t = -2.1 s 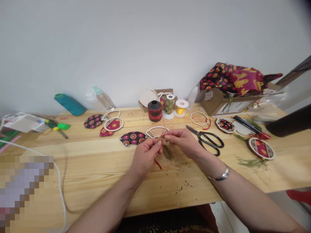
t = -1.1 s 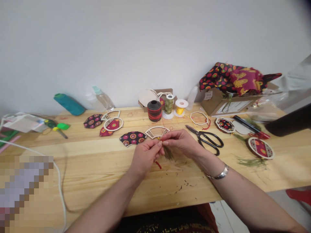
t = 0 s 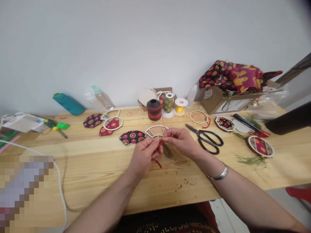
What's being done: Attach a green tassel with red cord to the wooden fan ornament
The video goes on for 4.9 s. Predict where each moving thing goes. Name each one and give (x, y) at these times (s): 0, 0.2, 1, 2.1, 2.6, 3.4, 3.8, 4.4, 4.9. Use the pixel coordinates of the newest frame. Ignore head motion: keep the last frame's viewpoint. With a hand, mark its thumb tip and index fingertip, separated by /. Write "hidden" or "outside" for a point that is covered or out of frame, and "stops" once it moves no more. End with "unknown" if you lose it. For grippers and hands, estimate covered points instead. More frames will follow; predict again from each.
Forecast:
red cord: (158, 154) (158, 154) (155, 155) (156, 136) (159, 134) (160, 144) (158, 151) (156, 153) (151, 154)
thin red thread: hidden hidden hidden hidden hidden hidden hidden (164, 129) (157, 110)
left hand: (161, 139)/(164, 147) (162, 139)/(165, 144) (161, 140)/(163, 140) (152, 137)/(151, 135) (140, 133)/(149, 130) (163, 141)/(167, 137) (162, 140)/(165, 139) (160, 138)/(161, 138) (154, 135)/(156, 137)
right hand: (161, 139)/(164, 141) (163, 138)/(164, 140) (165, 132)/(161, 130) (167, 129)/(167, 132) (169, 127)/(170, 130) (162, 141)/(162, 144) (165, 135)/(165, 137) (169, 121)/(168, 124) (160, 70)/(161, 72)

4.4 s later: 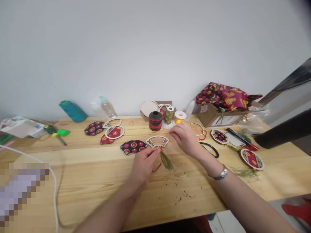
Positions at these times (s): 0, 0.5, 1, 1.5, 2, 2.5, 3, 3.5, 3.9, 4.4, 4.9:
black scissors: (205, 147) (205, 147) (205, 147) (205, 147) (200, 149) (185, 151) (184, 159) (182, 152) (200, 137) (211, 138) (183, 155)
red cord: (158, 163) (153, 164) (153, 164) (155, 165) (155, 167) (155, 165) (156, 165) (160, 170) (157, 167) (151, 158) (155, 163)
thin red thread: (166, 140) (161, 123) (157, 95) (174, 132) (158, 135) (158, 135) (158, 135) (168, 133) (175, 132) (173, 139) (173, 139)
left hand: (162, 149)/(163, 149) (157, 145)/(158, 147) (159, 146)/(158, 148) (160, 146)/(159, 149) (161, 147)/(160, 149) (160, 145)/(158, 147) (160, 145)/(159, 147) (168, 153)/(169, 155) (161, 147)/(160, 148) (150, 139)/(148, 141) (158, 144)/(157, 145)
right hand: (170, 132)/(169, 135) (166, 89)/(166, 91) (145, 49)/(150, 52) (191, 135)/(190, 137) (209, 155)/(205, 149) (177, 159)/(180, 157) (176, 164)/(187, 164) (175, 160)/(173, 154) (196, 141)/(201, 143) (204, 140)/(211, 142) (175, 160)/(183, 169)

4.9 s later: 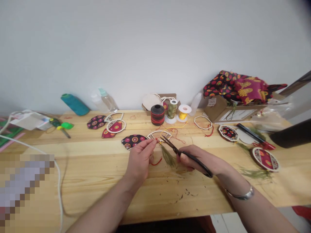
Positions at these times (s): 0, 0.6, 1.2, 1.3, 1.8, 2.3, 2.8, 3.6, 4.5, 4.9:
black scissors: (185, 154) (188, 131) (157, 133) (157, 133) (198, 130) (184, 157) (182, 155) (182, 155) (193, 156) (204, 140)
left hand: (158, 139)/(158, 141) (158, 140)/(157, 141) (157, 142)/(157, 144) (158, 142)/(158, 144) (158, 141)/(157, 143) (157, 139)/(157, 141) (162, 145)/(164, 144) (161, 145)/(163, 144) (157, 140)/(155, 141) (158, 140)/(156, 141)
right hand: (176, 158)/(185, 167) (185, 134)/(185, 132) (160, 136)/(161, 133) (162, 135)/(162, 132) (188, 129)/(195, 132) (171, 159)/(187, 164) (169, 157)/(185, 162) (169, 160)/(186, 161) (182, 166)/(195, 161) (201, 142)/(208, 143)

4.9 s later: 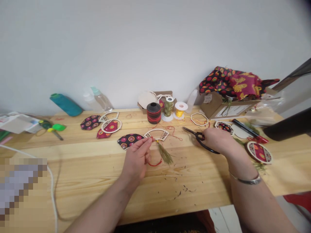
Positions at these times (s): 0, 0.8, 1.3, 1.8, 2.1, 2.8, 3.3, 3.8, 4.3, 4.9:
black scissors: (200, 137) (199, 135) (206, 141) stops
wooden fan ornament with green tassel: (156, 134) (156, 134) (156, 134) (158, 136) (162, 139) (161, 143) (159, 136) stops
left hand: (154, 139)/(152, 140) (155, 139)/(153, 140) (156, 139)/(155, 141) (155, 139)/(155, 141) (155, 139)/(154, 141) (154, 139)/(155, 141) (154, 139)/(154, 141) (157, 139)/(157, 141) (158, 140)/(158, 142) (159, 141)/(158, 145)
right hand: (198, 139)/(204, 140) (193, 135)/(195, 137) (164, 154)/(162, 156) (166, 147)/(166, 151) (170, 134)/(172, 136) (170, 148)/(172, 152) (160, 143)/(163, 146) (158, 140)/(161, 145) (157, 142)/(160, 147) (156, 143)/(162, 142)

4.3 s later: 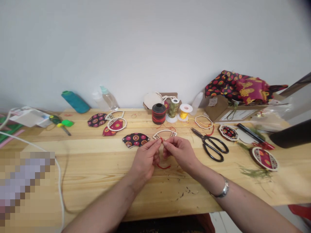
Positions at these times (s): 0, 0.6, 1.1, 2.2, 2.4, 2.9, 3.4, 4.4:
red cord: (160, 162) (160, 163) (162, 164) (163, 166) (163, 166) (162, 164) (164, 168) (180, 135)
left hand: (164, 139)/(163, 142) (165, 141)/(162, 145) (168, 143)/(165, 151) (168, 144)/(166, 149) (168, 143)/(166, 149) (167, 143)/(164, 149) (168, 145)/(169, 152) (166, 145)/(166, 139)
right hand: (162, 142)/(165, 146) (162, 143)/(167, 142) (165, 145)/(163, 143) (166, 143)/(165, 143) (166, 143)/(164, 143) (167, 145)/(163, 141) (166, 143)/(168, 147) (190, 123)/(191, 127)

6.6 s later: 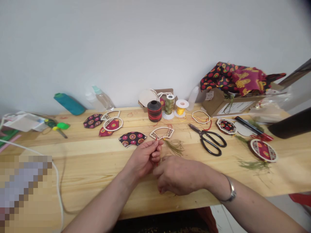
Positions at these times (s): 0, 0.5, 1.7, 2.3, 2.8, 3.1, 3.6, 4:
black scissors: (208, 138) (208, 138) (205, 137) (180, 139) (181, 149) (179, 150) stops
red cord: (158, 151) (160, 158) (158, 161) stops
right hand: (161, 189)/(162, 193) (169, 140)/(159, 134) (210, 141)/(211, 140) (173, 146)/(183, 143) (174, 156)/(187, 155) (173, 159)/(184, 156) (175, 155)/(184, 157) (176, 154)/(181, 156)

